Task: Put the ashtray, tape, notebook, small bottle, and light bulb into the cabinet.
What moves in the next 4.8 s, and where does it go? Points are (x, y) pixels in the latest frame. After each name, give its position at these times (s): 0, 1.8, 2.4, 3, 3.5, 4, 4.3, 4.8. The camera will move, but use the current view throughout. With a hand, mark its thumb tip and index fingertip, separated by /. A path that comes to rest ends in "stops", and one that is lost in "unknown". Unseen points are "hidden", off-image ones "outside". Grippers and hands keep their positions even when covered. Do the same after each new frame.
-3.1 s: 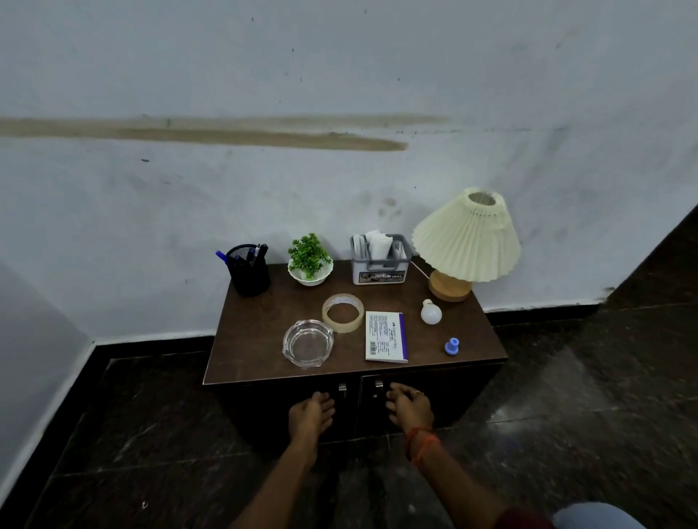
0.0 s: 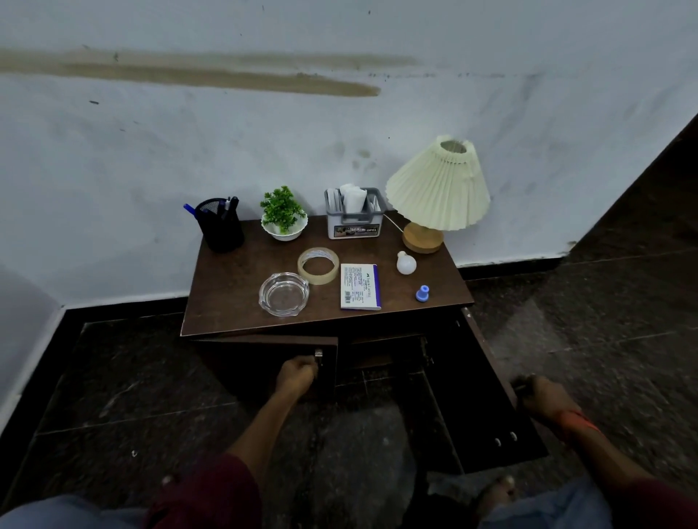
clear glass ashtray: (284, 294) (284, 294) (284, 294) (285, 294) (285, 309) (284, 351) (279, 359) (273, 347)
dark wooden cabinet door: (270, 369) hidden (178, 427) stops
dark wooden cabinet door: (485, 393) (475, 391) (482, 377) stops
right hand: (530, 422)/(512, 410) (469, 358)/(469, 344) (339, 310)/(339, 294) (302, 297)/(297, 301) (303, 314)/(300, 306) (304, 358)/(300, 345) (302, 365)/(295, 356) (294, 347)/(293, 348)

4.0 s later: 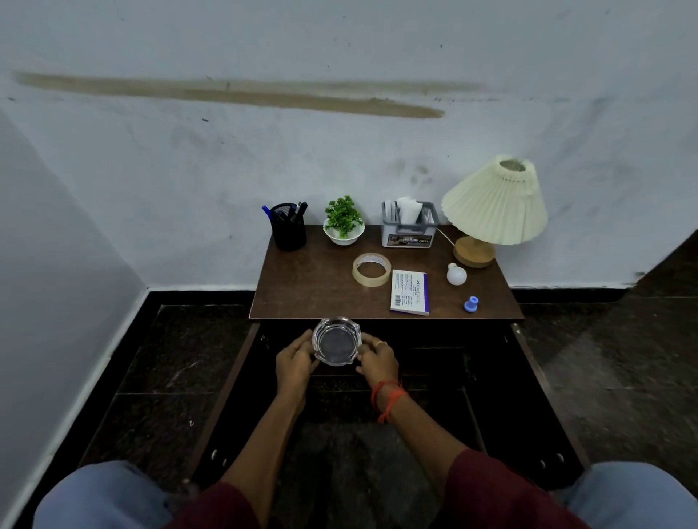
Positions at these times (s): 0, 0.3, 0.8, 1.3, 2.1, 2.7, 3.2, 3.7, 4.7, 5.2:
clear glass ashtray: (337, 341) (331, 349) (323, 341) hidden hidden hidden hidden hidden hidden hidden
roll of tape: (372, 269) (372, 269) (372, 269) (372, 269) (372, 269) (372, 269) (371, 269) (365, 279) (352, 346) (349, 343)
left hand: (316, 346)/(314, 333) (310, 354)/(310, 342) (303, 342)/(306, 336) (295, 331)/(288, 333) (330, 351)/(333, 334) (346, 312)/(351, 303) (352, 272)/(349, 261) (347, 284)/(343, 273) (328, 354)/(331, 341) (328, 350)/(332, 342)
right hand: (355, 350)/(351, 339) (351, 358)/(345, 349) (343, 343)/(340, 345) (324, 339)/(327, 337) (345, 349)/(342, 334) (378, 306)/(376, 300) (382, 274)/(383, 272) (374, 281)/(379, 283) (371, 349)/(370, 345) (363, 348)/(363, 343)

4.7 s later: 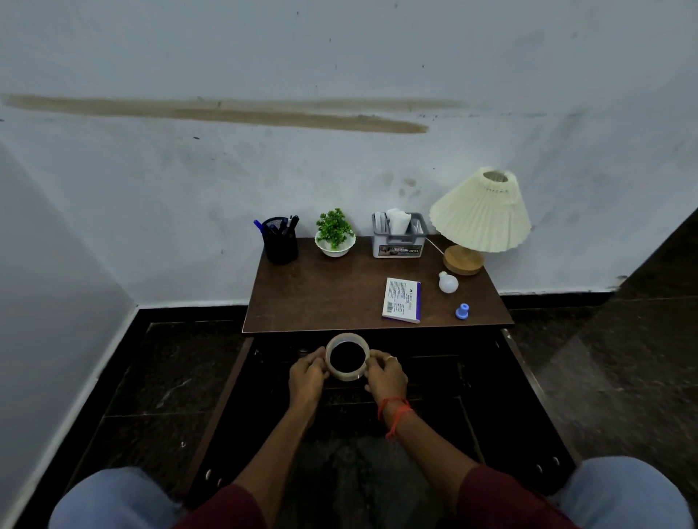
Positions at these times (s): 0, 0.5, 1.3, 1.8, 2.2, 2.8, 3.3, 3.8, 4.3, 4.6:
white notebook with purple spine: (401, 300) (401, 300) (401, 300) (401, 300) (401, 300) (403, 299) (407, 314) (432, 356) (445, 367) (441, 354)
left hand: (323, 366)/(326, 352) (322, 362)/(326, 354) (334, 350)/(327, 345) (364, 372)/(365, 360) (397, 358)/(400, 339) (388, 315)/(383, 301) (393, 329)/(392, 317) (407, 380)/(410, 361) (425, 387)/(432, 374) (425, 370)/(434, 359)
right hand: (365, 360)/(364, 356) (358, 359)/(357, 354) (353, 356)/(352, 350) (371, 361)/(371, 345) (423, 350)/(423, 336) (422, 314)/(422, 306) (420, 330)/(422, 322) (447, 381)/(448, 365) (463, 390)/(460, 372) (459, 371)/(456, 356)

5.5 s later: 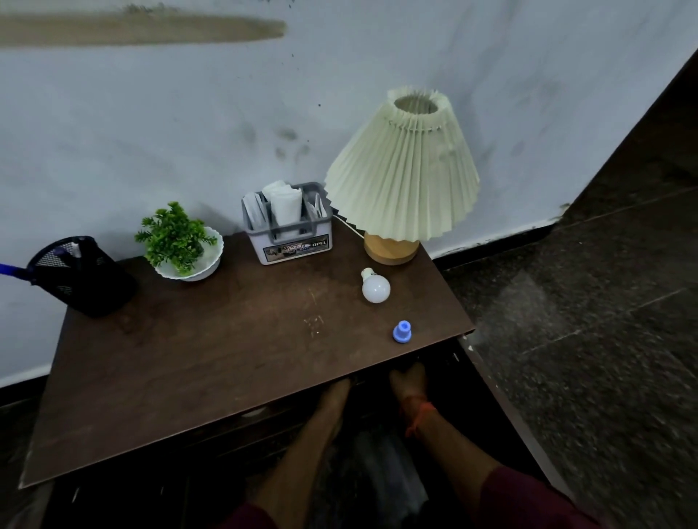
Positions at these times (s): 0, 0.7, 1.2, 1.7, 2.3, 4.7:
small blue bottle: (402, 332) (402, 332) (404, 332) (402, 349) (402, 401) (402, 356)
left hand: (351, 373)/(360, 369) (380, 405)/(390, 385) (404, 369)/(389, 324) (399, 395)/(403, 346) (401, 447)/(400, 400) (375, 405)/(386, 379)
right hand: (389, 369)/(392, 358) (412, 396)/(409, 388) (405, 355)/(408, 328) (405, 371)/(400, 342) (409, 432)/(403, 397) (430, 381)/(423, 356)

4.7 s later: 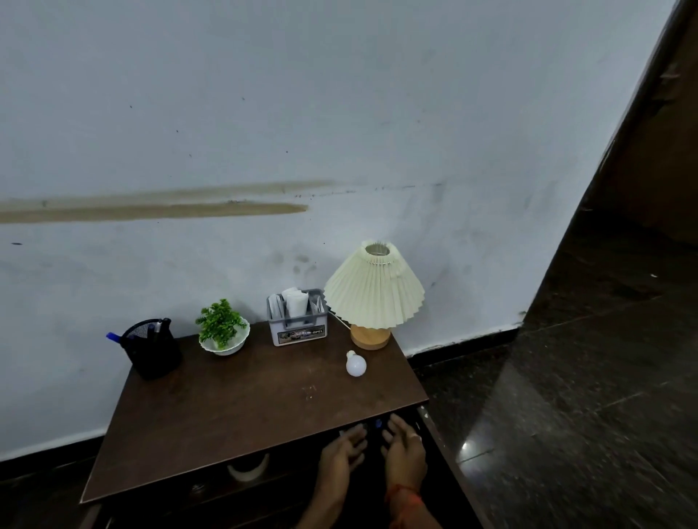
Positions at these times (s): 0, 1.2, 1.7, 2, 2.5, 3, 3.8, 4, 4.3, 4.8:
white light bulb: (356, 364) (353, 371) (326, 416) (315, 462) (318, 469) (320, 449) hidden hidden hidden hidden
left hand: (349, 456)/(359, 437) (340, 382)/(347, 369) (308, 432)/(322, 418) (297, 481)/(315, 468) (300, 486)/(315, 474) (301, 466)/(305, 462) (306, 480)/(317, 468) (330, 471)/(337, 449) (340, 466)/(357, 443) (352, 398)/(355, 375)
right hand: (391, 436)/(385, 414) (363, 374)/(361, 366) (343, 417)/(336, 408) (332, 463)/(326, 455) (333, 476)/(326, 469) (326, 453)/(326, 451) (329, 469)/(328, 455) (344, 470)/(346, 451) (393, 453)/(386, 439) (408, 377)/(401, 372)

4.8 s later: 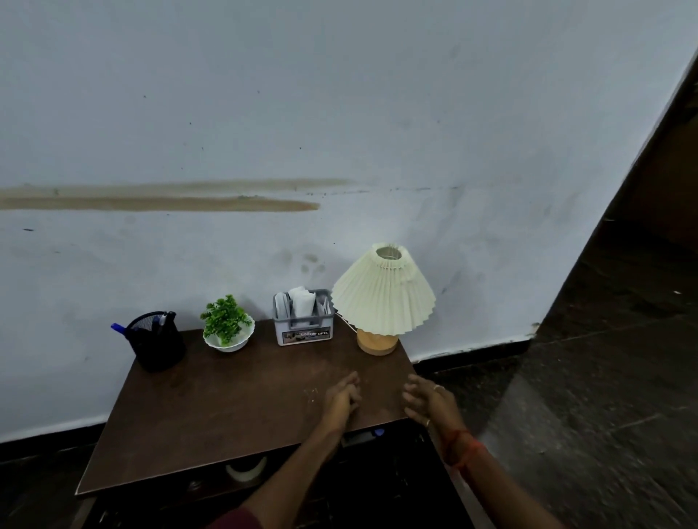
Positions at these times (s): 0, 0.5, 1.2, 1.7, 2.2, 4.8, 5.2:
left hand: (355, 405)/(359, 380) (351, 358)/(354, 350) (349, 345)/(355, 337) (296, 355)/(302, 346) (276, 346)/(273, 332) unknown
right hand: (414, 387)/(407, 381) (403, 336)/(398, 339) (394, 333)/(388, 332) (351, 350)/(347, 345) (319, 333)/(325, 329) unknown

